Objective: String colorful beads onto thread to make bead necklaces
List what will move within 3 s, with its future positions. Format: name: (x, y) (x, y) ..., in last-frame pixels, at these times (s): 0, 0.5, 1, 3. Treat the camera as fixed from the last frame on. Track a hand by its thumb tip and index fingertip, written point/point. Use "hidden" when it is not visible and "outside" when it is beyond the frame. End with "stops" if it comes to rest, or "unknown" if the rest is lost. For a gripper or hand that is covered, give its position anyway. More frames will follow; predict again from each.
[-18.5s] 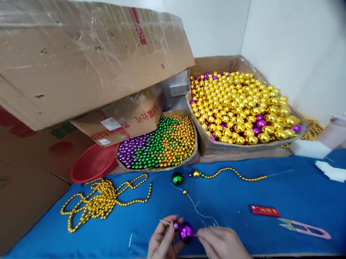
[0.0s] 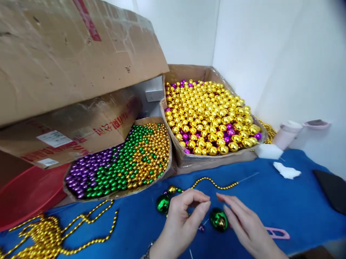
large purple bead: hidden (179, 215) (141, 207) hidden
long needle with thread: hidden (208, 190) (266, 161) hidden
large green bead: (218, 219) (219, 228) (202, 209) hidden
small gold bead: (183, 206) (199, 206) (213, 206) hidden
left hand: (208, 203)/(213, 205) (221, 243)/(219, 208) (158, 219)/(170, 202) (195, 134)/(194, 134)
right hand: (226, 213)/(216, 199) (218, 210)/(215, 221) (261, 184)/(252, 180) unknown

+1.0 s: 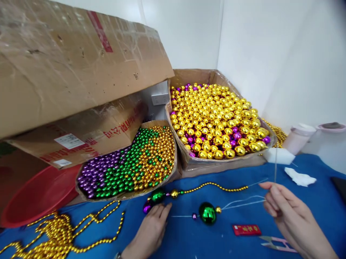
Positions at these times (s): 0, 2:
left hand: (163, 222)/(175, 204) (200, 136)/(199, 136)

